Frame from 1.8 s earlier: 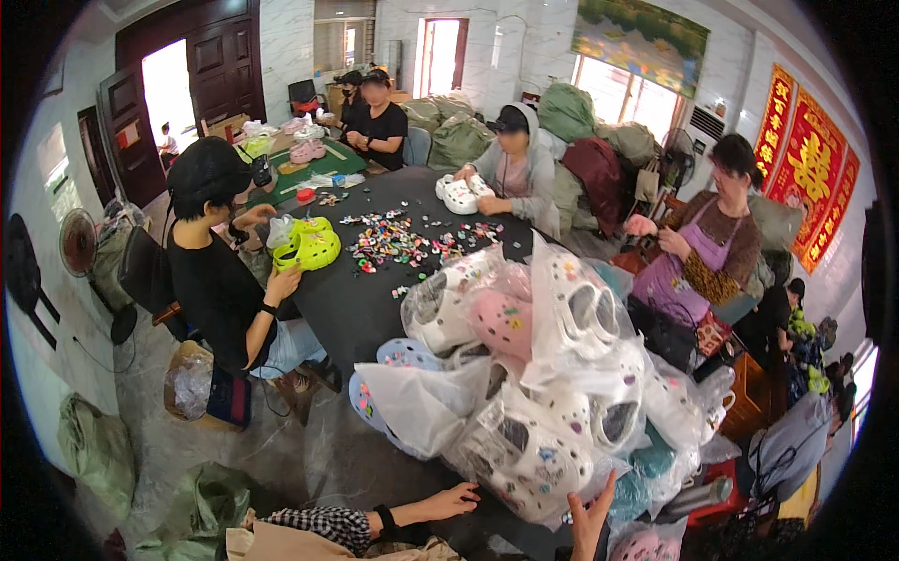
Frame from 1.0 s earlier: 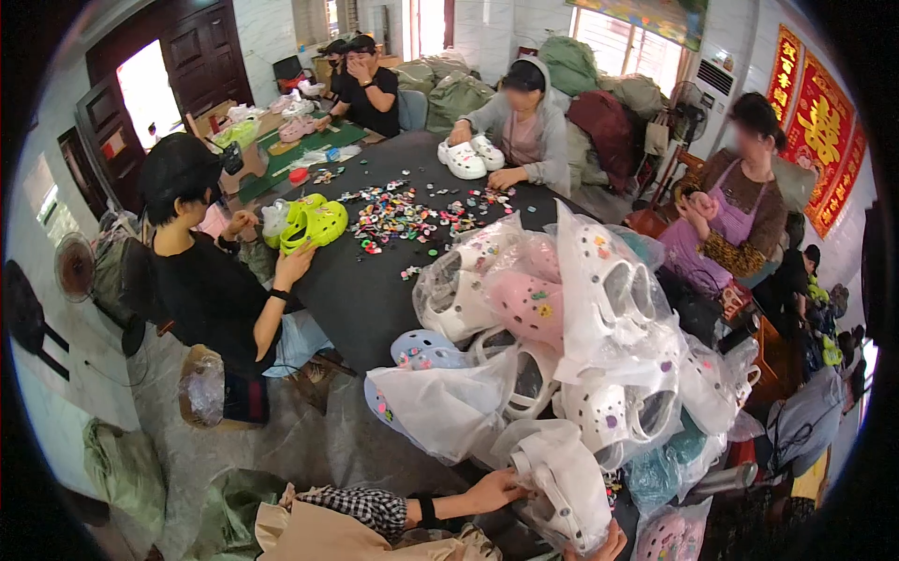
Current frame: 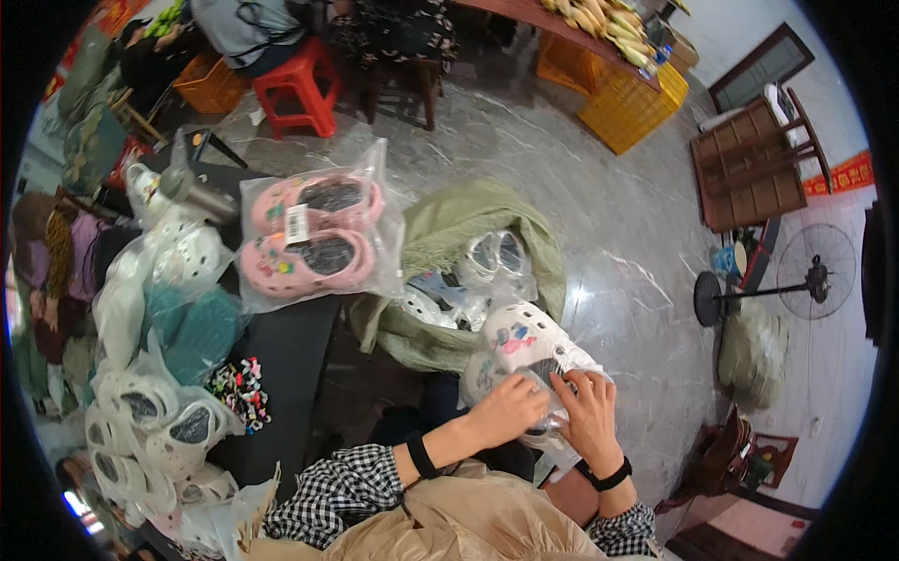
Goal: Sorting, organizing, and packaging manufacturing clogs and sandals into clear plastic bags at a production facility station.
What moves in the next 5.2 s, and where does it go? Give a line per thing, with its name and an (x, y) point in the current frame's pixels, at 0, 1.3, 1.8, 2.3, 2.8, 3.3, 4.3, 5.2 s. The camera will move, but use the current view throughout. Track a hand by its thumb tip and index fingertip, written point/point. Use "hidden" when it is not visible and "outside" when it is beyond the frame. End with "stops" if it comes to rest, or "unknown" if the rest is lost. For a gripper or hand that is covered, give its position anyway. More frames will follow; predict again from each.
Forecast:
bagged white clogs with colorful charms: (537, 360) (488, 308) (515, 304) (457, 308) hidden hidden (485, 301) (485, 301)
bagged white clogs with small charms: (124, 421) (124, 421) (124, 421) (124, 421) (124, 421) (114, 460) (568, 354) (466, 264)
left hand: (529, 415)/(534, 405) (448, 388)/(447, 390) (453, 380)/(454, 368) (401, 395)/(396, 377) (232, 496)/(223, 486) (224, 501)/(211, 492) (404, 374)/(406, 356) (393, 307)/(388, 293)
right hand: (554, 416)/(554, 378) (479, 337)/(481, 346) (473, 342)/(478, 341) (453, 326)/(453, 325) (152, 450)/(128, 442) (56, 437)/(65, 442) (618, 338)/(601, 348) (459, 312)/(452, 318)

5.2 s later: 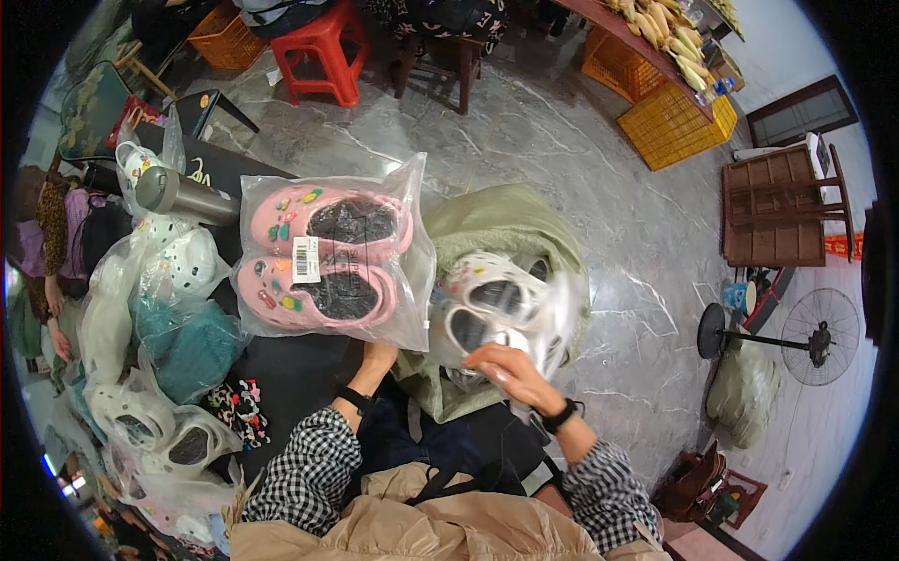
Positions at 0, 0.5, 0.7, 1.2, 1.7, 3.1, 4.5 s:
bagged white clogs with small charms: (499, 309) (468, 324) (446, 352) (403, 331) stops
bagged white clogs with purple charms: (162, 432) (162, 432) (162, 432) (162, 432) (151, 436) (548, 373) (516, 321)
green woven sack: (492, 288) (490, 294) (478, 307) (491, 278) (491, 278) (491, 278) (535, 283)
empty translucent plastic bag: (176, 498) (176, 498) (176, 498) (176, 498) (205, 504) (234, 496) (234, 496)
left hand: (405, 325)/(401, 308) (416, 324)/(418, 309) (402, 351)/(403, 329) (221, 478)/(187, 498) (230, 504)/(202, 504) (462, 434)/(480, 390) (513, 308)/(521, 294)
right hand: (485, 364)/(475, 364) (458, 323)/(448, 321) (457, 329)/(453, 316) (402, 394)/(394, 386) (214, 449)/(200, 425) (548, 401)/(553, 410) (605, 313)/(600, 296)

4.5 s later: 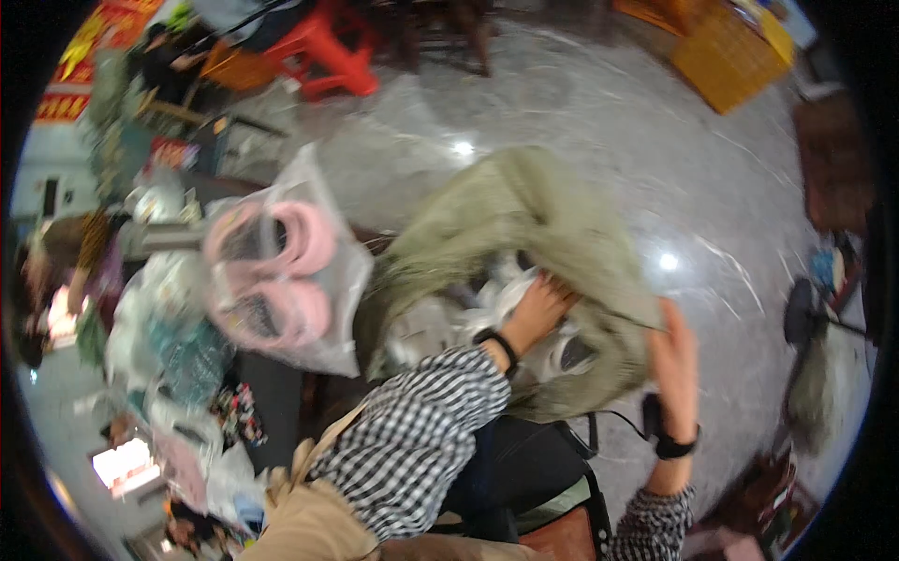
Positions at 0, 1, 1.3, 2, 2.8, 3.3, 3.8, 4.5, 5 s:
bagged white clogs with purple charms: (527, 320) (480, 364) (480, 364) (480, 364) (480, 364) (480, 364) (480, 364) hidden hidden
bagged pink clogs with barcode label: (274, 273) (323, 327) (488, 344) (460, 247) (432, 297) (211, 557) stops
green woven sack: (513, 280) (514, 302) (488, 309) (483, 302) (462, 309) (475, 336) (257, 506) stops
left hand: (526, 302)/(538, 282) (401, 389)/(427, 365) (544, 368)/(555, 363) (503, 301)/(511, 286) (502, 346)/(510, 291) (422, 437)/(426, 411) (300, 483)/(286, 465) (285, 541)/(271, 533) (277, 515)/(276, 511)
right hand: (628, 320)/(625, 291) (673, 274)/(650, 262) (649, 273)/(625, 273) (612, 277)/(587, 279) (605, 312)/(590, 317) (759, 286)/(756, 267) (368, 380)/(364, 367) (265, 483)/(227, 474) (244, 466)/(226, 458)

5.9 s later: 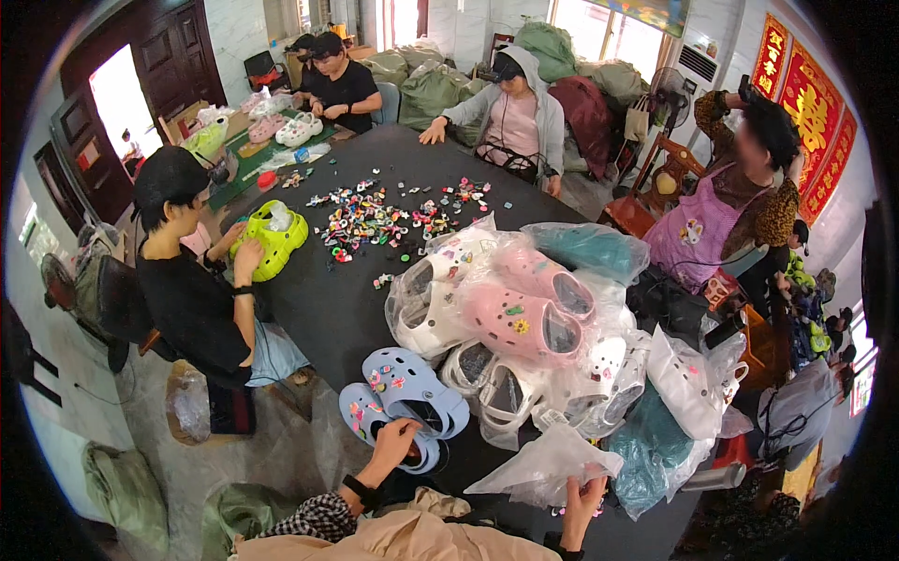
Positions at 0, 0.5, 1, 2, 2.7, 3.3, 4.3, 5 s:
empty translucent plastic bag: (551, 467) (539, 466) (565, 482) (562, 485) (546, 484) (517, 457) (488, 470) (511, 441)
blue clog with pink heart charms: (385, 426) (355, 419) (350, 449) (384, 438) (373, 389) (397, 405) (404, 411) (404, 411)
blue clog with avocado charm: (414, 390) (399, 399) (404, 446) (440, 450) (423, 415) (436, 441) hidden (424, 479)
left hand: (414, 426)/(417, 426) (384, 434)/(382, 433) (376, 477)/(374, 477) (432, 465)/(406, 450) (400, 423)/(388, 408) (407, 447)/(402, 434) (470, 439)/(487, 414) (432, 419)/(437, 388)
right hand: (569, 482)/(588, 465) (565, 480)/(581, 465) (587, 494)/(601, 481) (582, 503)/(600, 489) (571, 500)/(589, 485) (531, 481)/(556, 464) (535, 469)/(538, 462) (562, 459)/(562, 448)

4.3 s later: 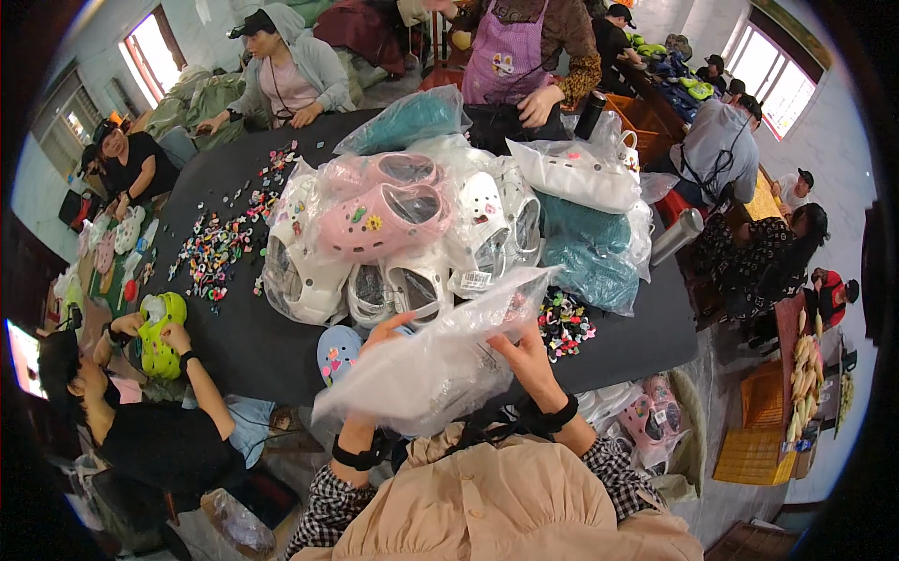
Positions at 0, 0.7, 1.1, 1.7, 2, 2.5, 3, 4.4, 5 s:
empty translucent plastic bag: (428, 365) (436, 324) (450, 316) (432, 336) (458, 294) (426, 347) (431, 358) (440, 349) (470, 341)
left hand: (405, 350)/(403, 319) (368, 361)/(354, 332) (347, 374)/(345, 354) (379, 412)/(388, 403) (350, 387)/(357, 362) (419, 401)/(416, 348) (410, 382)/(417, 351) (431, 362)/(418, 320) (426, 387)/(398, 350)
right hand: (490, 334)/(489, 326) (506, 307)/(500, 299) (546, 290)/(540, 283) (452, 389)/(441, 321) (484, 322)/(471, 300) (441, 418)/(428, 400) (449, 382)/(429, 336) (475, 385)/(475, 354) (499, 358)/(481, 336)

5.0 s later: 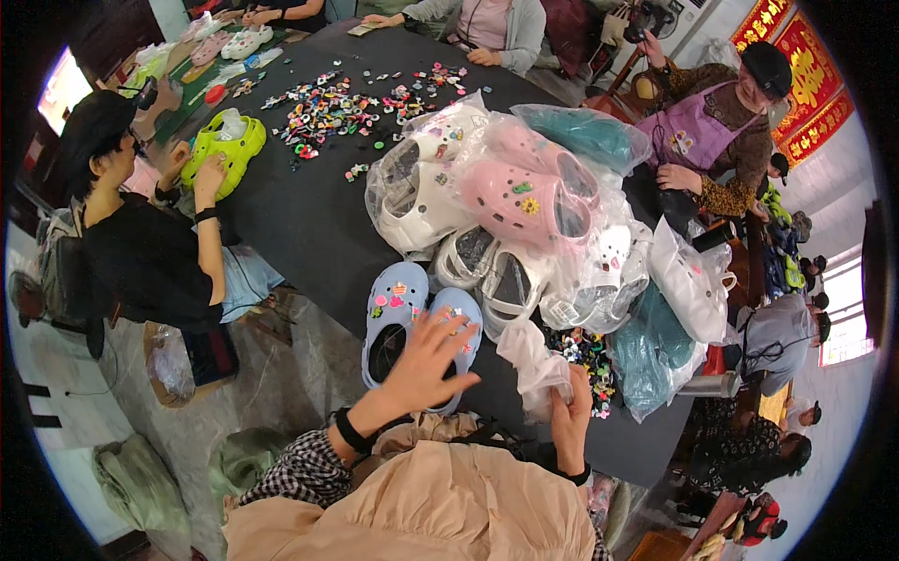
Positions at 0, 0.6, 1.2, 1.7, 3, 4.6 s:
empty translucent plastic bag: (537, 365) (431, 371) (425, 378) (453, 392) hidden (444, 393)
blue clog with avocado charm: (452, 337) (451, 342) (452, 342) (453, 340) (452, 334) (467, 355)
left hand: (474, 379)/(473, 331) (414, 369)/(413, 362) (415, 402)/(425, 382) (436, 411)/(442, 381) (415, 409)/(427, 380) (440, 358)/(452, 326)
right hand: (550, 395)/(551, 368) (459, 399)/(443, 375) (449, 391)/(445, 372) (465, 420)/(456, 384) (444, 385)/(434, 360) (490, 362)/(496, 325)

